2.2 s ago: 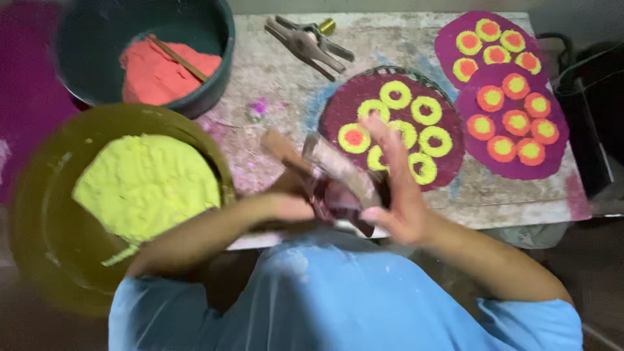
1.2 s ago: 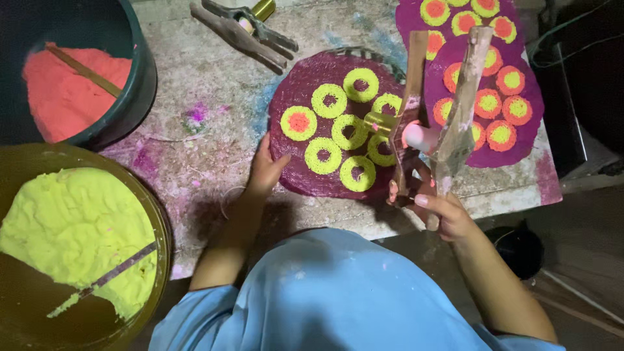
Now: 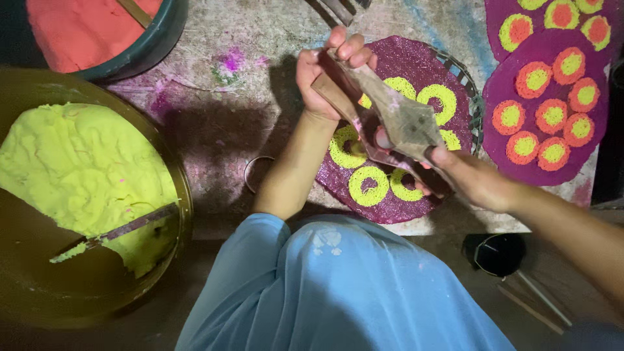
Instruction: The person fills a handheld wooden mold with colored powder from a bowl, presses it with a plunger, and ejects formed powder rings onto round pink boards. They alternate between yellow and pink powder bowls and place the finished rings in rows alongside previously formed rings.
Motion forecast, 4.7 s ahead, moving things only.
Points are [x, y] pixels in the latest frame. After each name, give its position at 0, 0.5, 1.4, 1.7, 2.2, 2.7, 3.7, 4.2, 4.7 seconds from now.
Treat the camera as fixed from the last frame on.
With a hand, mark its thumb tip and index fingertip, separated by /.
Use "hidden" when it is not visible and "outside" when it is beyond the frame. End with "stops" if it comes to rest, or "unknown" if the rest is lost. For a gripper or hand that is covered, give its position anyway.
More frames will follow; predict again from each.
brown wooden press with brass tube (pink dough): [392, 122] [383, 124] [404, 174] [436, 168] [417, 145] [448, 110] [469, 113] [463, 115] [468, 170]
left hand: [317, 52]/[332, 45] [308, 48]/[330, 54] [357, 115]/[376, 125] [386, 98]/[414, 101] [376, 68]/[387, 78] [398, 3]/[428, 25] [434, 22]/[453, 36] [428, 30]/[442, 52] [446, 91]/[458, 110]
right hand: [439, 152]/[418, 168] [416, 160]/[404, 172] [440, 219]/[424, 230] [492, 215]/[445, 213] [457, 182]/[445, 205] [503, 139]/[461, 162] [517, 146]/[491, 179] [500, 148]/[483, 163] [508, 211]/[493, 229]

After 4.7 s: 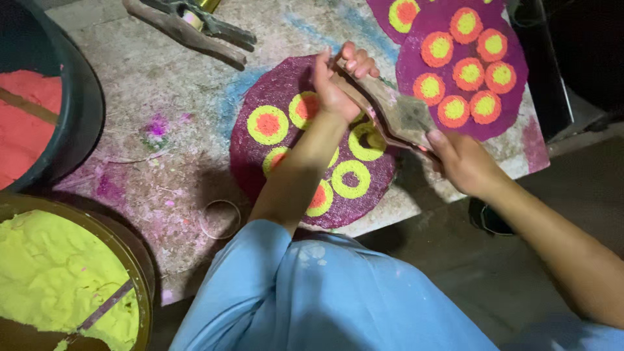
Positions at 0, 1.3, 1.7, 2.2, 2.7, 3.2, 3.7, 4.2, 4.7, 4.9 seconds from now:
brown wooden press with brass tube (pink dough): [392, 113] [369, 165] [265, 170] [177, 206] [189, 182] stops
dark red round mat with yellow rings: [312, 141] [312, 141] [312, 141] [310, 137] [310, 134] [304, 135] [437, 121] [457, 119] [468, 111] [468, 111]
round black woven tray: [323, 124] [323, 124] [323, 124] [323, 124] [323, 124] [323, 124] [323, 124] [317, 140] [318, 120] [317, 118]
left hand: [327, 45]/[344, 57] [297, 105]/[313, 122] [196, 145]/[212, 119] [184, 133]/[155, 129] [224, 140]/[205, 124] [241, 147]/[229, 127] [417, 99]/[419, 71] [386, 105]/[391, 76] [267, 166]/[238, 144] [245, 176]/[221, 153]
right hand: [433, 133]/[435, 160] [401, 189]/[403, 196] [327, 220]/[306, 199] [394, 123]/[397, 116] [374, 112]/[381, 103] [379, 109]/[385, 105] [559, 136]/[562, 134] [498, 161]/[497, 150] [369, 172]/[367, 164] [379, 166]/[399, 150]

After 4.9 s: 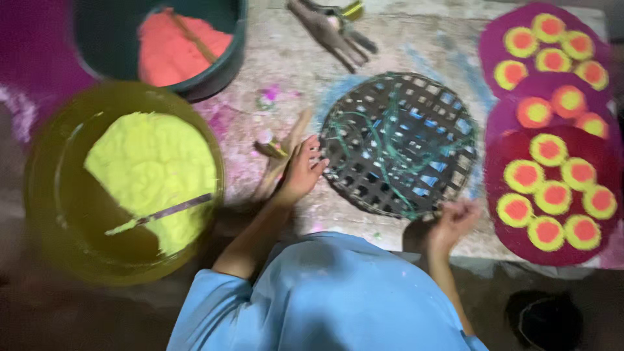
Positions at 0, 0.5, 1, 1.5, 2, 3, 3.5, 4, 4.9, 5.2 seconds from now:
grey wooden press with brass tube (yellow dough): [330, 27] [320, 25] outside [380, 74] [332, 43] [345, 62] [355, 71] [561, 172] [527, 177] [486, 144]
round magenta mat: hidden hidden hidden hidden hidden outside [117, 6] outside [390, 144] [390, 144]
left hand: [327, 162]/[316, 136] [263, 203]/[264, 184] outside [14, 107]/outside outside [8, 48]/outside unknown
right hand: [449, 197]/[473, 190] [315, 67]/[332, 23] [308, 22]/[319, 8] [351, 110]/[356, 96] [302, 100]/[306, 94] [309, 116]/[317, 105] [319, 129]/[325, 118] [474, 214]/[497, 203] [459, 213]/[483, 200] [431, 188]/[452, 175]

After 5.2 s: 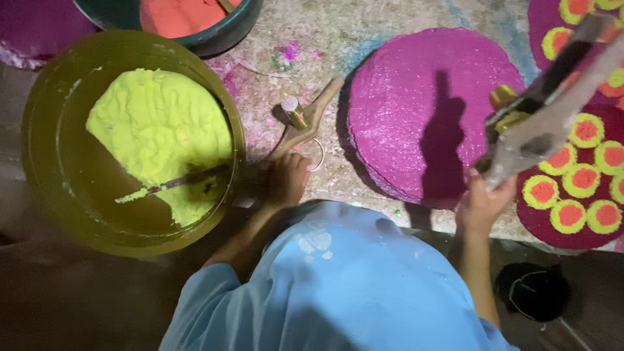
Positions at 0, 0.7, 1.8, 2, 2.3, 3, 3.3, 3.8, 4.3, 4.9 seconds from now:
grey wooden press with brass tube (yellow dough): [536, 127] [529, 150] [420, 133] [422, 123] [405, 126] [565, 188] [510, 155] [352, 288] [120, 135] [61, 72]
thin white ring: [308, 154] [391, 143] [393, 149] [393, 149] [393, 149] [396, 148] [407, 97] [396, 87] stops
left hand: [311, 174]/[310, 167] [384, 165]/[389, 157] [353, 67]/[369, 86] [356, 53]/[371, 74] [342, 59]/[357, 80] [391, 171]/[404, 110] [417, 160]/[451, 79] [334, 266]/[337, 251] [171, 169]/[198, 153] [143, 98]/[134, 76]
right hand: [473, 171]/[498, 158] [470, 199]/[489, 189] [445, 149]/[457, 171] [444, 144]/[456, 149] [430, 148]/[434, 158] [576, 244]/[510, 226] [491, 215]/[482, 222] [404, 306]/[420, 261] [344, 166]/[345, 146] [95, 65]/[43, 13]

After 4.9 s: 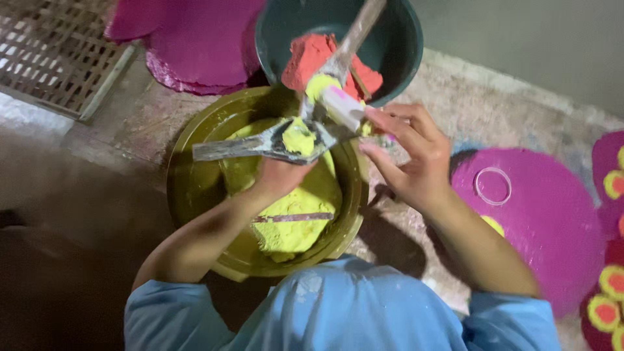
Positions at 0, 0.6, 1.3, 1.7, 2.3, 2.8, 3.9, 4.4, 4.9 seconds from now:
grey wooden press with brass tube (yellow dough): [297, 132] [212, 159] [185, 178] [221, 130] [225, 136] [235, 184] [269, 198] [263, 174] [267, 190]
dark flat spatula: [293, 217] [293, 217] [279, 210] [294, 161] [226, 215] [289, 254] [264, 233] stops
left hand: [316, 157]/[317, 140] [236, 178]/[236, 172] [212, 177]/[187, 154] [239, 135]/[234, 113] [240, 145]/[240, 127] [246, 192]/[262, 162] [274, 200]/[297, 182] [269, 198]/[292, 161] [272, 200]/[293, 168]
right hand: [364, 145]/[370, 113] [306, 215]/[296, 201] [297, 236]/[295, 222] [300, 187]/[299, 160] [232, 238]/[234, 212] [296, 280]/[295, 266] [273, 280]/[280, 250] [283, 290]/[288, 268] [265, 266]/[273, 243]

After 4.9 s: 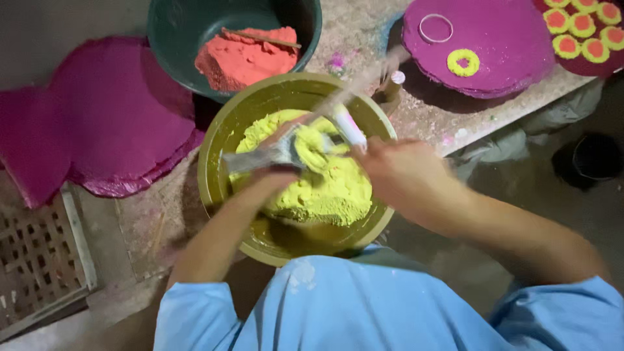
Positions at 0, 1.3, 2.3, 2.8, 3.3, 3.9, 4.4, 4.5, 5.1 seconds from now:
grey wooden press with brass tube (yellow dough): [302, 146] [347, 115] [525, 22] outside outside [503, 17] [468, 9] [471, 10] [456, 12]
round magenta mat: [478, 44] [478, 44] [478, 44] [468, 33] [495, 3] stops
thin white ring: [436, 28] [436, 28] [436, 28] [436, 28] [448, 43] [459, 34] stops
dark flat spatula: [343, 150] [347, 172] stops
left hand: [313, 150]/[306, 110] [331, 155]/[340, 142] [504, 43]/[496, 28] [419, 56]/[389, 33] [447, 68]/[449, 61] outside outside [402, 2]/outside outside
right hand: [373, 167]/[361, 149] [415, 87]/[382, 49] [594, 54]/[533, 50] [590, 48]/[556, 36] [582, 46]/[555, 39] [537, 15]/[516, 62] outside/[506, 40] outside/[509, 37] [487, 7]/[488, 36]

